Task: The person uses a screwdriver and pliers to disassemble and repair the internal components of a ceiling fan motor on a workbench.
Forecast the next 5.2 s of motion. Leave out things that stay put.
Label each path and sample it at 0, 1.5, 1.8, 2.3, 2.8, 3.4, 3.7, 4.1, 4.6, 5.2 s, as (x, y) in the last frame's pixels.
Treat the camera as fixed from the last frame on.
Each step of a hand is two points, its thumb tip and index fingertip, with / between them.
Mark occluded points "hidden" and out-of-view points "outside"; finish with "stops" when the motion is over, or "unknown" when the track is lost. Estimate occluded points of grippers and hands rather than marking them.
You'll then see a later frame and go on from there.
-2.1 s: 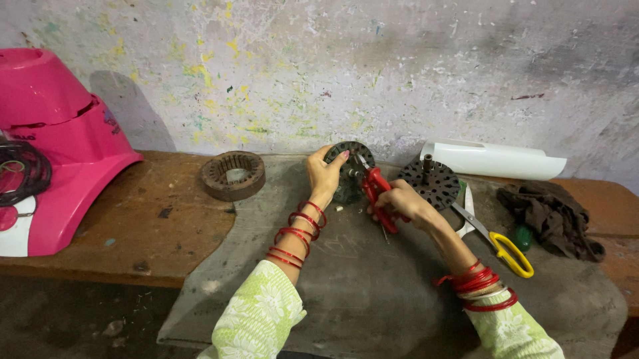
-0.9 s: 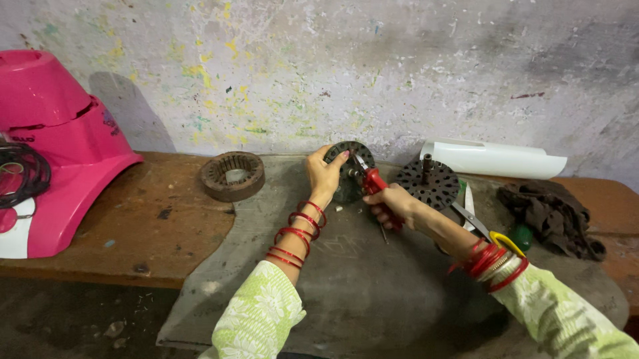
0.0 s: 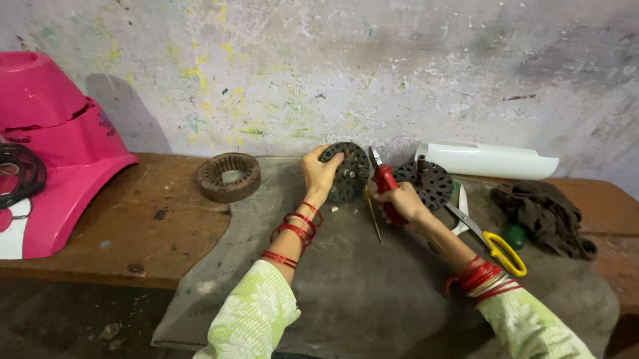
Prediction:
red-handled cutting pliers: (385, 184) (378, 202) (378, 202) (378, 202) (378, 202) (377, 194) (388, 184) (384, 181) (377, 186) (377, 186)
right hand: (376, 196)/(379, 197) (351, 155)/(359, 145) (363, 153)/(357, 145) (354, 153)/(358, 144) (358, 154)/(358, 145) (369, 218)/(383, 184) (385, 193)/(382, 189) (372, 182)/(374, 189) (368, 190)/(372, 194) (368, 189)/(373, 194)

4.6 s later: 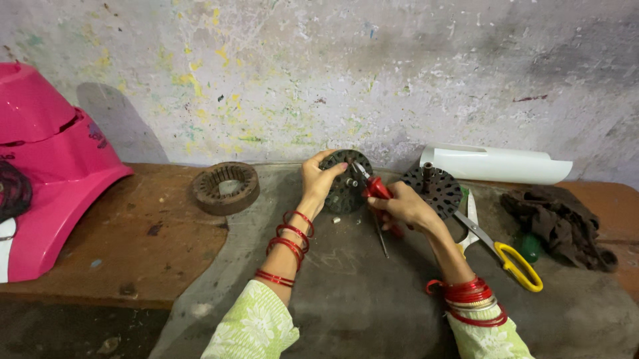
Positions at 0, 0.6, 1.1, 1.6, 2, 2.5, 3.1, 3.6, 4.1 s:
right hand: (370, 200)/(374, 204) (370, 199)/(375, 204) (369, 198)/(375, 205) (369, 204)/(374, 206) (371, 213)/(380, 209) (365, 197)/(378, 210) (363, 195)/(375, 209) stops

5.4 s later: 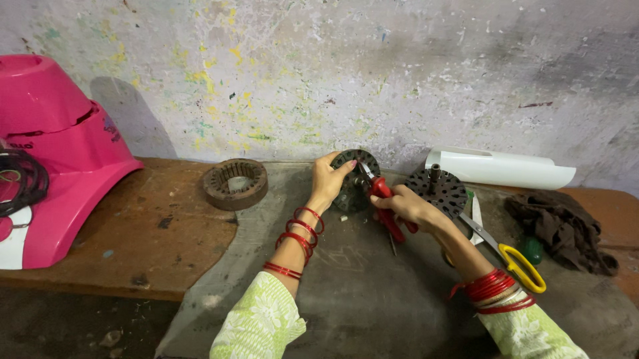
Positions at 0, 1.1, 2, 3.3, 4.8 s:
red-handled cutting pliers: (384, 199) (384, 200) (383, 198) (402, 209) (402, 209)
left hand: (353, 162)/(353, 157) (353, 162)/(352, 158) (353, 160)/(352, 157) (354, 161)/(354, 159) (292, 227)/(283, 205)
right hand: (372, 199)/(378, 209) (372, 199)/(377, 211) (370, 210)/(379, 207) (358, 164)/(375, 149) (372, 162)/(375, 151)

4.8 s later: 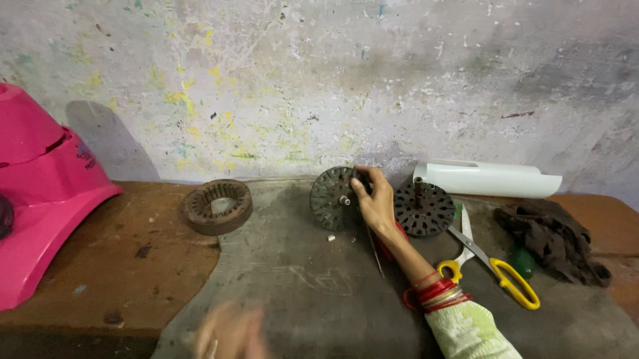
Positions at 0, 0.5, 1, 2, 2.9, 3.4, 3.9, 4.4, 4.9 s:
green-handled cutting pliers: hidden hidden hidden (375, 168) (376, 217) (372, 217) stops
right hand: (355, 181)/(359, 169) (360, 180)/(360, 169) (356, 181)/(356, 170) (364, 188)/(357, 179) (375, 221)/(376, 226) (366, 223)/(371, 227) (362, 221)/(367, 228) (364, 225)/(368, 229) (362, 225)/(371, 236)

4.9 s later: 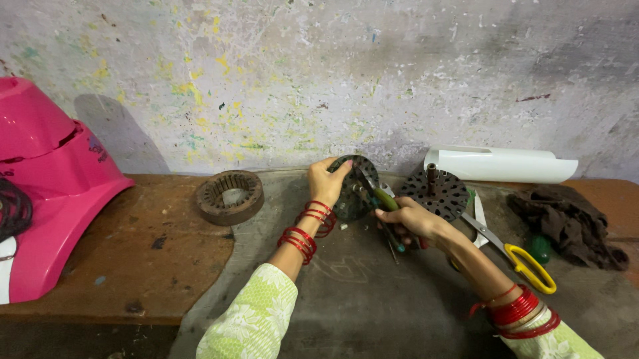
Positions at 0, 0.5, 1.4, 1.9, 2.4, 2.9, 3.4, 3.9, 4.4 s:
green-handled cutting pliers: (383, 202) (383, 202) (382, 202) (384, 204) (383, 202) (383, 202) (398, 206) (382, 207) (382, 205)

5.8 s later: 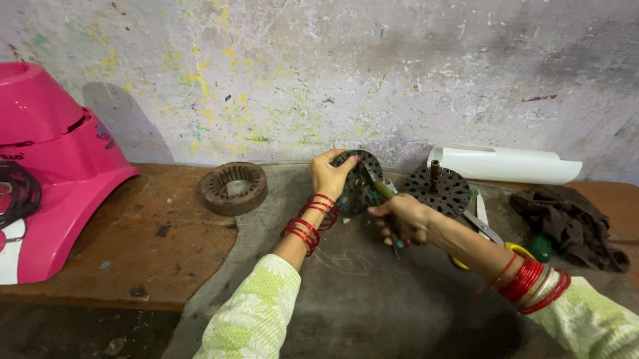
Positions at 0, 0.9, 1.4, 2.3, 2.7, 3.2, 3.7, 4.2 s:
green-handled cutting pliers: (385, 198) (375, 200) (373, 199) (419, 201) (396, 235) stops
right hand: (374, 210)/(378, 212) (371, 214)/(378, 216) (370, 218)/(376, 218) (403, 208)/(418, 207) (376, 186)/(389, 172) (355, 173)/(362, 147) (370, 160)/(364, 145) (377, 154)/(368, 149)

